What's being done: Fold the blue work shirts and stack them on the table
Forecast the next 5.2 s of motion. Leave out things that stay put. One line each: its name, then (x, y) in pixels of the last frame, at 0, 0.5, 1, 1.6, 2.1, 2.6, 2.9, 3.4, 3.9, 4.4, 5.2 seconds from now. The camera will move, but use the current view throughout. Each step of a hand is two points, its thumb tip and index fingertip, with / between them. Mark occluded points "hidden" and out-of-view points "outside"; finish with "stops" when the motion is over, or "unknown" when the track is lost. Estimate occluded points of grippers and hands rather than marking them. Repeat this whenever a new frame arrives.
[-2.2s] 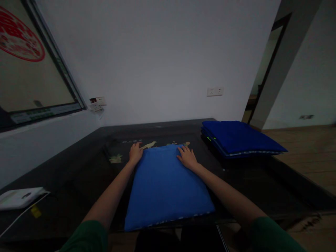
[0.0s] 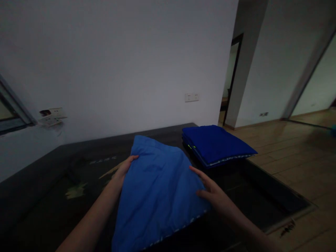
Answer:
light blue work shirt: (158, 193) (214, 136) (215, 142) (217, 140) (213, 141) (216, 145) stops
left hand: (140, 158)/(145, 156) (189, 116)/(191, 114) (197, 137)/(193, 131) (212, 143)/(211, 138) (204, 146)/(204, 141) (146, 194)/(150, 197) (145, 204)/(150, 204) (145, 208)/(149, 207) (144, 210)/(147, 209) (144, 210)/(147, 210) (145, 212)/(152, 209)
right hand: (195, 193)/(189, 167) (245, 132)/(235, 121) (245, 143)/(242, 139) (234, 135)/(233, 132) (220, 134)/(220, 131) (153, 193)/(149, 192) (150, 203)/(147, 201) (150, 201)/(148, 203) (150, 202)/(149, 204) (150, 203)/(150, 205) (163, 217)/(156, 211)

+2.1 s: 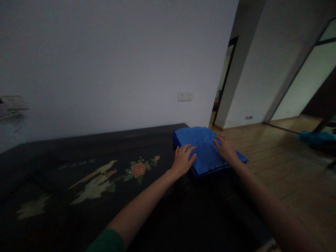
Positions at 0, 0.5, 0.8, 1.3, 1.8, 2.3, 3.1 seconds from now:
left hand: (195, 155)/(196, 148) (124, 216)/(129, 218) (121, 229)/(128, 227) (120, 235)/(126, 233) (120, 237)/(124, 236) (119, 236)/(123, 236) (120, 241)/(130, 235)
right hand: (213, 140)/(213, 137) (132, 215)/(128, 213) (127, 228)/(125, 224) (128, 224)/(126, 226) (128, 226)/(126, 228) (128, 227)/(127, 230) (143, 249)/(135, 239)

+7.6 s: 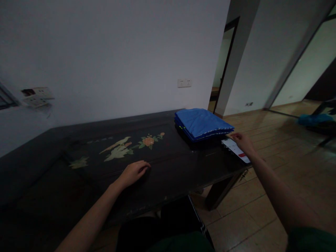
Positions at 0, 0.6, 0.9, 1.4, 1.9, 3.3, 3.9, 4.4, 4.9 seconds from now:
light blue work shirt: (202, 122) (202, 122) (202, 122) (202, 122) (202, 122) hidden (195, 121) (180, 121) (148, 158)
left hand: (147, 168)/(150, 168) (142, 165)/(145, 166) (143, 166)/(146, 167) (142, 166)/(145, 166) (142, 166)/(146, 166) (142, 167)/(147, 167) (144, 167)/(148, 168) (145, 164)/(149, 162) (140, 156)/(139, 151)

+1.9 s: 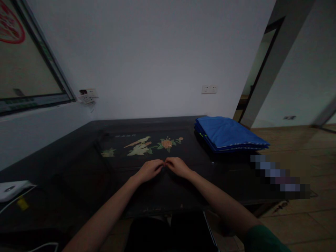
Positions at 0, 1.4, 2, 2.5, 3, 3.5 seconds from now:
light blue work shirt: (228, 133) hidden (221, 130) (206, 129) (171, 161) (170, 156)
left hand: (161, 167)/(165, 167) (161, 168)/(166, 169) (163, 169)/(167, 171) (165, 166)/(169, 164) (161, 157)/(160, 152) (153, 141)/(159, 139)

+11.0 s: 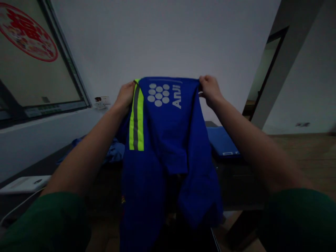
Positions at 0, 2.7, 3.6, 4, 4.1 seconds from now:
dark blue work shirt: (165, 143) (93, 144) stops
light blue work shirt: (223, 141) (228, 141) (212, 129) (187, 164) (183, 174)
left hand: (137, 83)/(142, 89) (110, 162)/(105, 156) (176, 160)/(179, 156) (182, 154)/(180, 145) (167, 154)/(172, 153)
right hand: (196, 80)/(195, 86) (236, 143)/(238, 148) (205, 107)/(210, 109) (192, 103)/(198, 109) (196, 120)/(202, 125)

